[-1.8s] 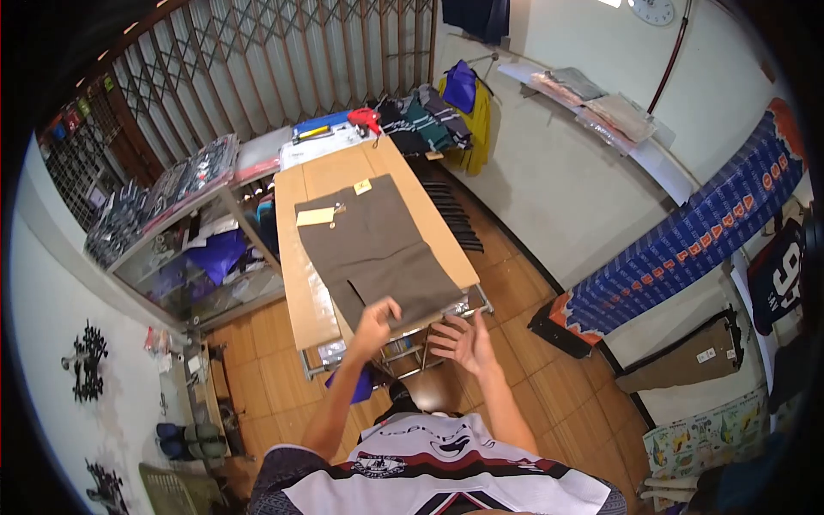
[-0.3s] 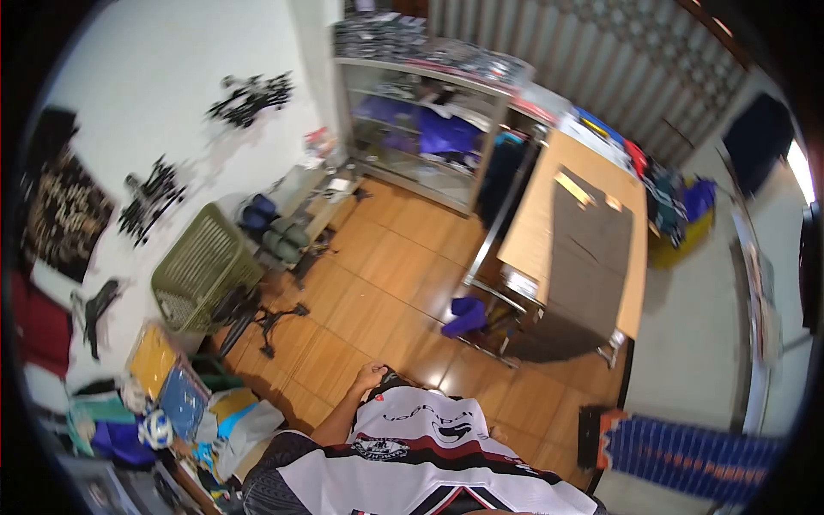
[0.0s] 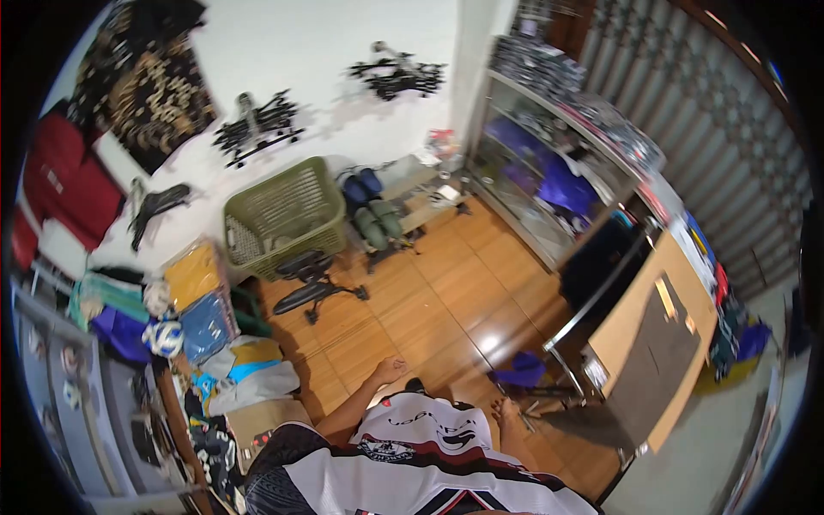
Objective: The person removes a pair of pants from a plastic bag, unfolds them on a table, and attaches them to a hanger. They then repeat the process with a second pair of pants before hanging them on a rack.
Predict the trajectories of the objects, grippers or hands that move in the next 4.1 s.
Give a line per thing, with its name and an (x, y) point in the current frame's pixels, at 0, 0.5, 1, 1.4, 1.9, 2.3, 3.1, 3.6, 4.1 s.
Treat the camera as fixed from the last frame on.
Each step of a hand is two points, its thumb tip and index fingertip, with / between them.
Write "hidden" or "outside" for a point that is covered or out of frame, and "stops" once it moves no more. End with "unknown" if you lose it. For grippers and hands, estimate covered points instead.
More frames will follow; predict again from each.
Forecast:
black clip hanger: (265, 147) (265, 147) (265, 147) (265, 147) (264, 147) (295, 188) (504, 421) (582, 433) (649, 388)
left hand: (407, 367)/(403, 363) (368, 315)/(369, 313) (275, 228)/(285, 241) (228, 177)/(230, 180) (230, 159)/(225, 163) (258, 185)/(255, 185) (501, 374)/(506, 366) (583, 385)/(585, 380) (638, 346)/(641, 335)
right hand: (502, 398)/(500, 397) (461, 325)/(460, 326) (375, 198)/(376, 200) (311, 143)/(316, 144) (296, 130)/(301, 132) (341, 169)/(347, 175) (506, 474)/(499, 472) (576, 484)/(574, 484) (660, 439)/(658, 437)

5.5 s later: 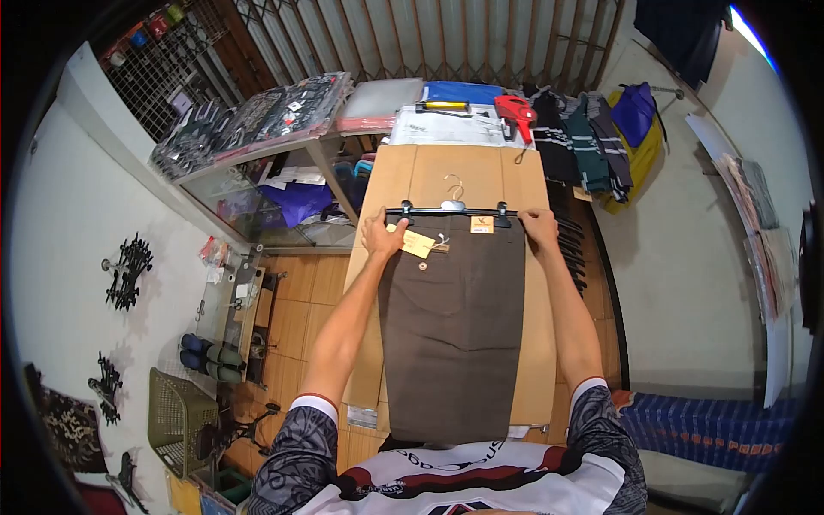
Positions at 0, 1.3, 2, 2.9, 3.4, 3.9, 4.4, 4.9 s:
left hand: (406, 223)/(382, 208) (394, 214)/(389, 215) (392, 214)/(389, 217) (393, 222)/(378, 212) (457, 206)/(451, 190) (521, 176)/(500, 196) (519, 162)/(498, 180) (523, 172)/(502, 189)
right hand: (521, 215)/(525, 215) (411, 182)/(415, 186) (412, 186)/(415, 187) (502, 232)/(529, 224) (500, 231)/(516, 216) (508, 229)/(511, 224) (512, 225)/(510, 223) (517, 224)/(519, 222)

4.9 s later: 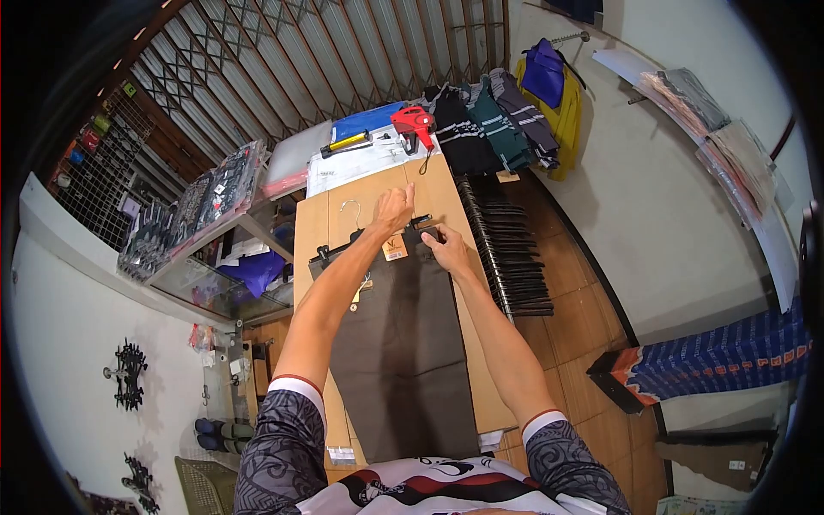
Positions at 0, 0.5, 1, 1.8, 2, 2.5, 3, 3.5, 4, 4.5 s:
brown pants with tags: (399, 341) (399, 347) (403, 354) outside outside outside outside outside (715, 506) (726, 486)
black clip hanger: (360, 236) (369, 239) (374, 251) outside outside outside hidden hidden hidden hidden
left hand: (413, 185)/(402, 207) (383, 245)/(372, 234) (304, 295)/(309, 291) outside outside outside unknown
right hand: (424, 237)/(428, 233) (420, 241)/(428, 232) (447, 271)/(450, 254) outside outside unknown

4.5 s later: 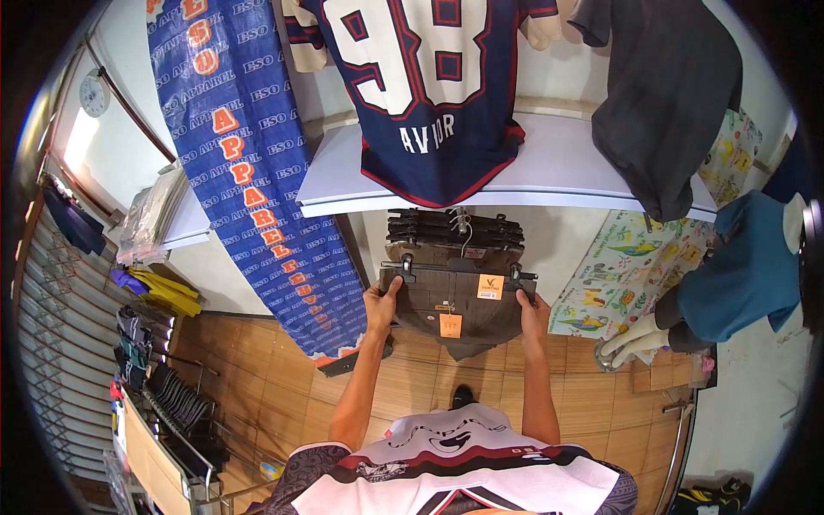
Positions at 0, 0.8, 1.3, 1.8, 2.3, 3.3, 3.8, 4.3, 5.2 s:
brown pants with tags: (460, 312) (460, 286) stops
black clip hanger: (461, 265) (445, 246) stops
folded gray pants: (137, 217) (137, 217) (137, 217) (137, 217) (137, 217) (137, 217) (139, 221) (137, 227) (140, 334)
clear plastic bag with red strip: (136, 221) (136, 221) (136, 221) (136, 221) (136, 221) (136, 221) (141, 227) (141, 231) (151, 339)
left hand: (399, 279)/(401, 279) (383, 443)/(381, 450) (339, 421)/(344, 424) (291, 433)/(295, 432) (233, 400)/(237, 400) (119, 271)/(119, 267) (120, 237)/(115, 236) (119, 238)/(118, 238) (127, 347)/(124, 340)
right hand: (519, 290)/(519, 291) (499, 414)/(500, 418) (452, 364)/(452, 368) (366, 384)/(370, 390) (320, 373)/(323, 371) (120, 255)/(122, 249) (117, 234)/(128, 223) (117, 237)/(124, 222) (140, 325)/(134, 315)

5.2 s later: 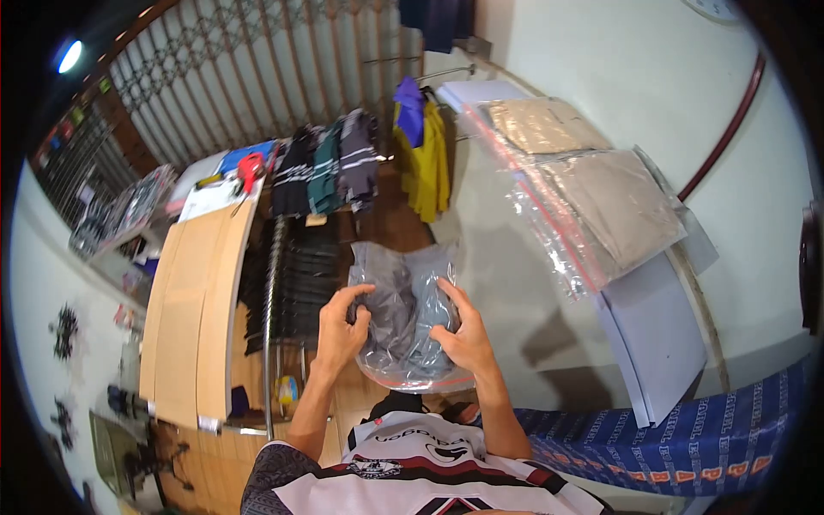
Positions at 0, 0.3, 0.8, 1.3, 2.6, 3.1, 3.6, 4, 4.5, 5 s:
folded gray pants: (406, 309) (338, 405) (194, 443) (176, 410) (156, 339) stops
clear plastic bag with red strip: (406, 318) (344, 407) (205, 443) (188, 412) (172, 339) stops
left hand: (361, 307)/(369, 288) (296, 407)/(297, 391) (172, 456)/(167, 444) (160, 427)/(157, 414) (149, 367)/(139, 349) (154, 389)/(147, 372) (174, 392)/(173, 382) (173, 390)/(172, 381) (174, 391)/(173, 383) (172, 392)/(174, 389)
right hand: (435, 328)/(440, 283) (365, 416)/(357, 374) (220, 454)/(203, 420) (194, 429)/(190, 398) (180, 383)/(188, 369) (187, 392)/(198, 393) (183, 393)/(193, 393) stops

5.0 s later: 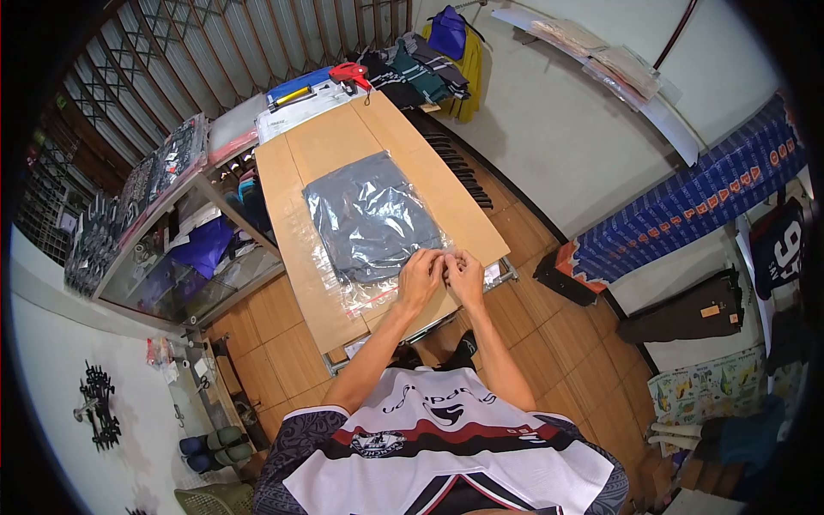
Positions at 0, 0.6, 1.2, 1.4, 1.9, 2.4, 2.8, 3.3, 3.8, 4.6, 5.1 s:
folded gray pants: (372, 218) (372, 218) (372, 218) (372, 218) (372, 218) (372, 218) (372, 218) (373, 216) (376, 229) (383, 254) (386, 254)
left hand: (440, 259)/(440, 254) (433, 256)/(431, 250) (415, 261)/(410, 244) (408, 278)/(405, 263) (389, 288)/(384, 273) (332, 229)/(326, 218) (360, 250)/(354, 230) (333, 194)/(310, 182) (339, 191)/(316, 192) (310, 191)/(301, 199) (293, 156)/(294, 161)
right hand: (449, 255)/(448, 258) (450, 257)/(451, 262) (439, 265)/(443, 268) (432, 270)/(437, 273) (423, 275)/(431, 279) (425, 279)/(431, 283) (423, 284)/(429, 287) (394, 276)/(390, 255) (409, 281)/(404, 270) (408, 302)/(409, 289) (392, 303)/(416, 262)

